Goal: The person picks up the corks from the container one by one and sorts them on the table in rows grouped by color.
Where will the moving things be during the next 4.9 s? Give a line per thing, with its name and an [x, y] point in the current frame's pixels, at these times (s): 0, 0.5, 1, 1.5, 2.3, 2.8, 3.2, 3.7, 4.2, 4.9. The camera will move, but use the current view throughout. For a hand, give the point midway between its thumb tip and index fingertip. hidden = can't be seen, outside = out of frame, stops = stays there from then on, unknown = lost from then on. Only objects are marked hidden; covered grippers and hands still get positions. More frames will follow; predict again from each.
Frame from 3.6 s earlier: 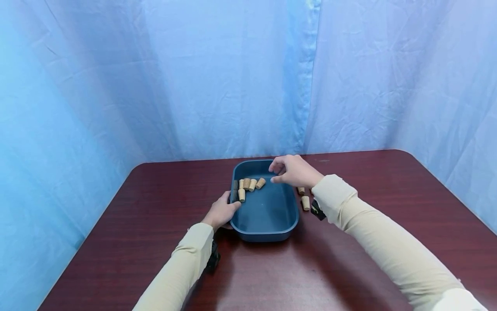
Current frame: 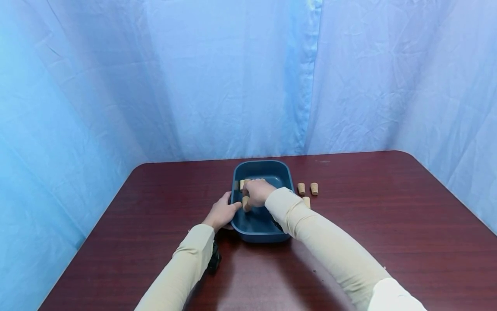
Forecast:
light tan cork: [246, 203] [248, 198] [252, 192] [255, 185] [266, 179] [275, 178] [282, 178] [292, 177] [303, 180] [316, 191]
right hand: [247, 203] [249, 198] [252, 193] [257, 187] [267, 180] [277, 180] [285, 178] [295, 178] [306, 181] [317, 193]

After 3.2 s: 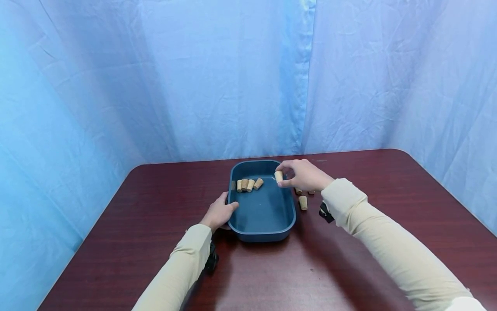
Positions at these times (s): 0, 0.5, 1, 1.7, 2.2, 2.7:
light tan cork: [279, 177] [288, 176] [299, 179] [312, 190] [316, 200] hidden
right hand: [281, 178] [292, 177] [302, 180] [313, 191] [317, 200] unknown

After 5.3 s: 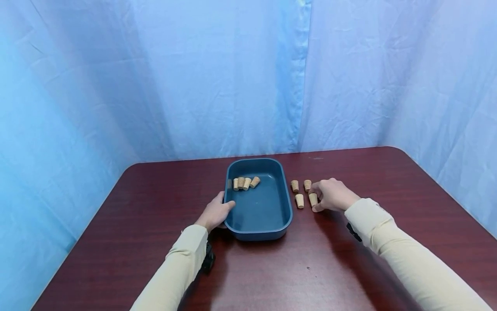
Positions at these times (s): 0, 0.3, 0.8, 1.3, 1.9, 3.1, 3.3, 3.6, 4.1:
right hand: [314, 202] [314, 202] [317, 203] [317, 203] [317, 203] [316, 199] [315, 193] [311, 178] unknown

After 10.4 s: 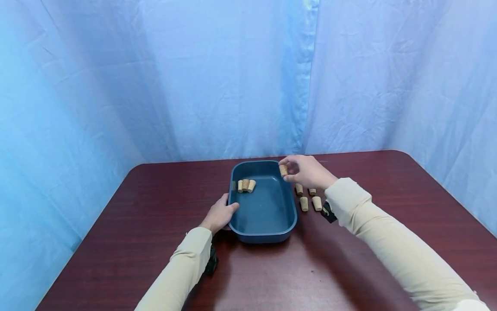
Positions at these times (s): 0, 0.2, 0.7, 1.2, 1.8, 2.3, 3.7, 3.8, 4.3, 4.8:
brown cork: [283, 170] [294, 170] [316, 177] [327, 185] stops
right hand: [286, 171] [296, 172] [318, 178] [329, 186] [330, 190] [330, 191] [330, 190] stops

